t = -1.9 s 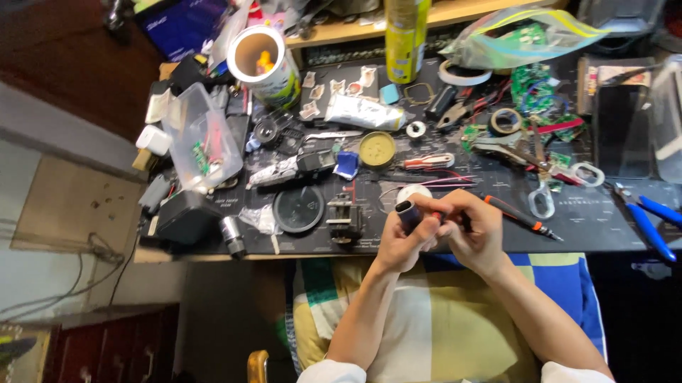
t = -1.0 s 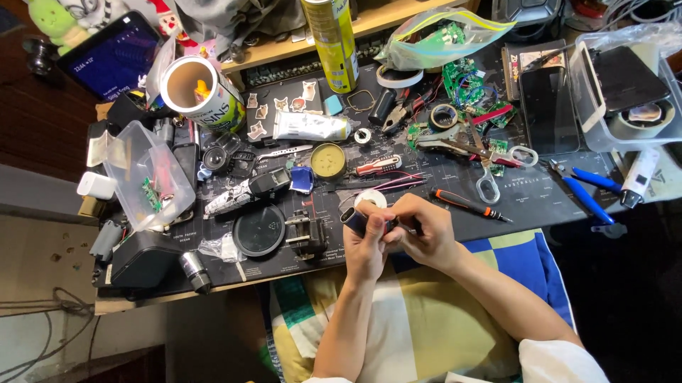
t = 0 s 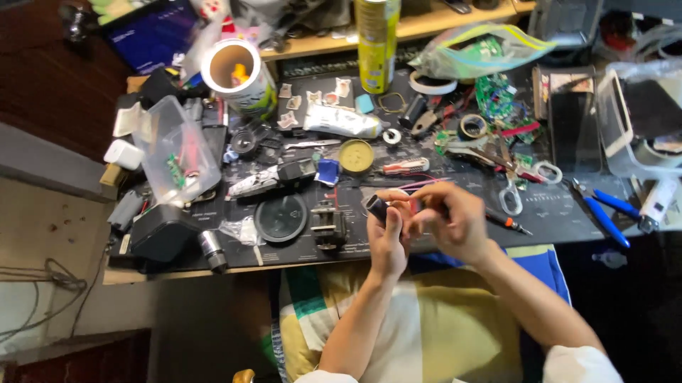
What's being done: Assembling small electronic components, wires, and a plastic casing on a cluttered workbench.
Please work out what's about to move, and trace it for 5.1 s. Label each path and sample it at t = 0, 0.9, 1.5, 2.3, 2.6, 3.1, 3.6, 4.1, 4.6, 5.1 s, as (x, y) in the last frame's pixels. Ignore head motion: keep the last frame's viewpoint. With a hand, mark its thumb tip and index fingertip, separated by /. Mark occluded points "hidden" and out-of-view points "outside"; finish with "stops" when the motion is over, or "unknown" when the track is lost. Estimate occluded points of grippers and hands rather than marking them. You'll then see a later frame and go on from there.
dark blue plastic casing: (378, 209) (385, 199) (393, 204) (400, 225) (400, 223) (430, 261) (414, 255) (359, 223) (366, 212) hidden
small red and black switch: (415, 206) (358, 130) (329, 90) stops
silver glue tube: (342, 121) (342, 121) (342, 121) (351, 119) (357, 89) (330, 120) (334, 130) (340, 132) stops
round gold flux tin: (355, 156) (355, 156) (355, 156) (355, 156) (355, 156) (355, 156) (355, 156) (368, 140) (391, 211) (361, 200)
left hand: (392, 207)/(406, 202) (384, 209)/(400, 197) (397, 209)/(404, 195) (402, 237)/(401, 219) (402, 235)/(402, 216) (431, 275)/(434, 252) (423, 267)/(427, 250) (367, 217)/(374, 227) (375, 225)/(381, 200) (344, 216)/(358, 184)
right hand: (417, 215)/(416, 195) (291, 96)/(295, 87) (313, 72)/(305, 62) (368, 123)/(374, 115) (375, 98)/(381, 85) (345, 118)/(346, 110) (359, 150)/(362, 129) (376, 167)/(361, 116) (393, 251)/(371, 181) (551, 328)/(476, 330)

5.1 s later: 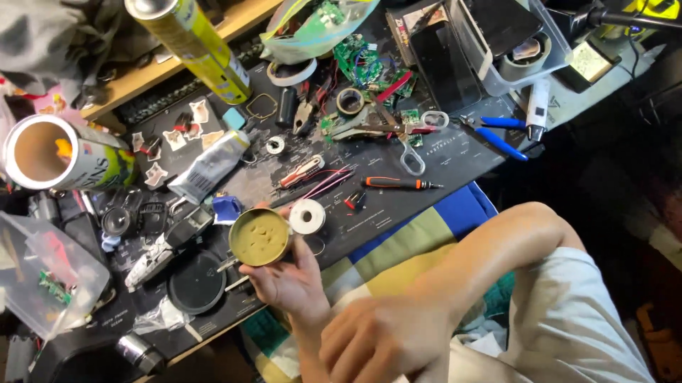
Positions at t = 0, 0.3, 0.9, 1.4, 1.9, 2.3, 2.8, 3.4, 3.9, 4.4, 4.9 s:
dark blue plastic casing: hidden hidden hidden (254, 243) (255, 242) (246, 240) (254, 233) (250, 230) (258, 222) (247, 244) (279, 249)
silver glue tube: (210, 167) (210, 167) (210, 167) (213, 167) (218, 181) (210, 178) stops
round gold flux tin: (260, 236) (253, 239) (261, 239) (281, 234) (284, 231) (280, 228) (288, 221) (285, 219) (291, 215) (284, 233) (320, 245)
clear plastic box of parts: (45, 277) (45, 277) (45, 277) (45, 277) (45, 277) (45, 277) (45, 277) (45, 257) (27, 256) (39, 253) (39, 253)
left hand: (243, 270)/(254, 217) (238, 269)/(246, 220) (244, 275)/(249, 224) (262, 262)/(258, 223) (263, 255)/(258, 221) (261, 247)/(277, 209) (267, 235)/(279, 204) (270, 225)/(283, 219) (274, 225)/(285, 208) (267, 250)/(276, 218) (307, 267)/(308, 238)
right hand: outside/(384, 370) (429, 352)/(393, 345) (303, 110)/(301, 108) (247, 150)/(243, 124) (255, 172)/(244, 148) (189, 174)/(174, 157) (88, 277)/(62, 251) (112, 259)/(102, 250) (82, 267)/(91, 259) (160, 150)/(140, 140) (348, 269)/(297, 220)

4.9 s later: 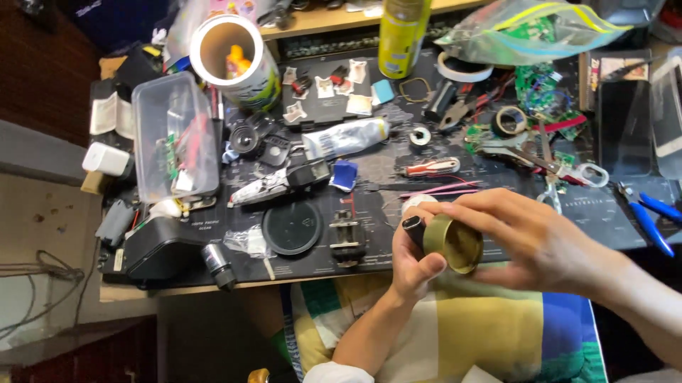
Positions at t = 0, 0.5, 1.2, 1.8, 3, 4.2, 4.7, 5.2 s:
dark blue plastic casing: (417, 230) (450, 252) (319, 106) (320, 107) (306, 109) stops
round gold flux tin: (454, 244) (547, 227) (613, 197) (609, 100) (640, 33) outside outside outside
zip bag of circuit boards: (527, 34) (527, 34) (527, 34) (527, 34) (527, 34) (520, 16) (522, 3) outside
left hand: (440, 259)/(435, 232) (457, 262)/(460, 236) (324, 117)/(325, 93) (320, 118)/(321, 95) (443, 167)/(436, 147) (497, 3)/outside unknown
right hand: (461, 277)/(446, 211) (531, 257)/(547, 193) (589, 231)/(618, 165) (620, 131)/(602, 54) outside/(621, 15) outside outside outside

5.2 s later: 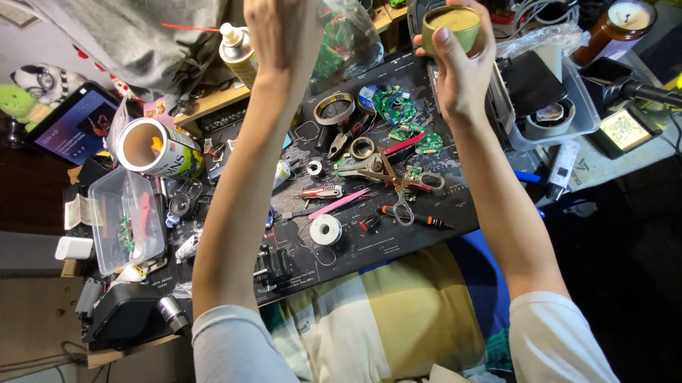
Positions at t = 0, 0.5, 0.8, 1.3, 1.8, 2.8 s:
round gold flux tin: (453, 31) (447, 30) (458, 29) (449, 40) (430, 60) (409, 88)
round tin lid with blue label: (370, 98) hidden hidden hidden (425, 57) (410, 85)
left hand: (283, 9)/outside (386, 56)/(379, 39) (364, 115)/(383, 77) (366, 111)/(384, 78) (442, 59)/(433, 41) (416, 105)/(409, 65)
right hand: (438, 34)/(449, 7) (440, 35)/(457, 3) (461, 27)/(462, 5) (454, 34)/(447, 14) (443, 60)/(421, 50) (412, 64)/(392, 68)

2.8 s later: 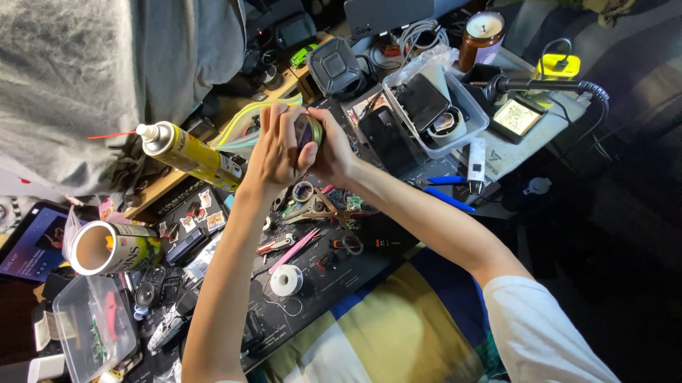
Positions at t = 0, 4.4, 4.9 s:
left hand: (316, 147)/(304, 115) outside outside

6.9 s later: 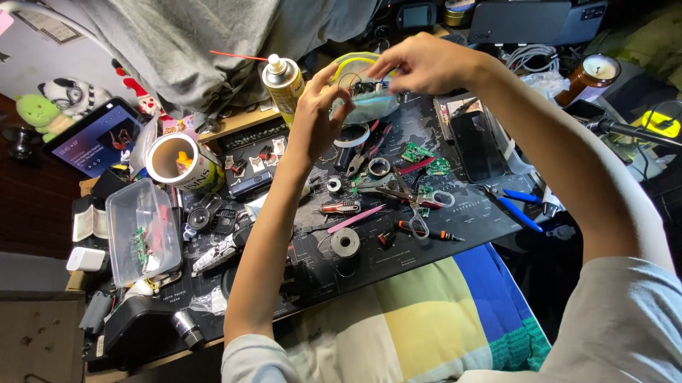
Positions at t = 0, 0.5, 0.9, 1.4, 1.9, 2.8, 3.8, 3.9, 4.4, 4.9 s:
zip bag of circuit boards: (363, 90) (362, 87) (359, 86) (364, 93) (376, 92) (377, 94) (370, 92) (373, 96) (372, 104) (372, 107)
bunch of small green circuit boards: (426, 160) (426, 160) (426, 160) (426, 160) (425, 155) (437, 104) hidden hidden hidden hidden
left hand: (351, 104)/(346, 104) (351, 106)/(349, 105) (353, 104)/(348, 105) (352, 110)/(345, 108) (352, 111)/(358, 90) (357, 118)/(352, 105) (358, 123)/(357, 79) (360, 125)/(361, 87) (365, 135)/(366, 121) (346, 192)/(353, 157)
right hand: (390, 87)/(370, 78) (368, 80)/(339, 61) (356, 82)/(357, 85) (392, 93)/(381, 81) (440, 175)/(417, 145) (455, 110)/(438, 108) (398, 93)/(400, 91) (398, 95)/(399, 95) (397, 99)/(398, 98) (431, 150)/(428, 148)

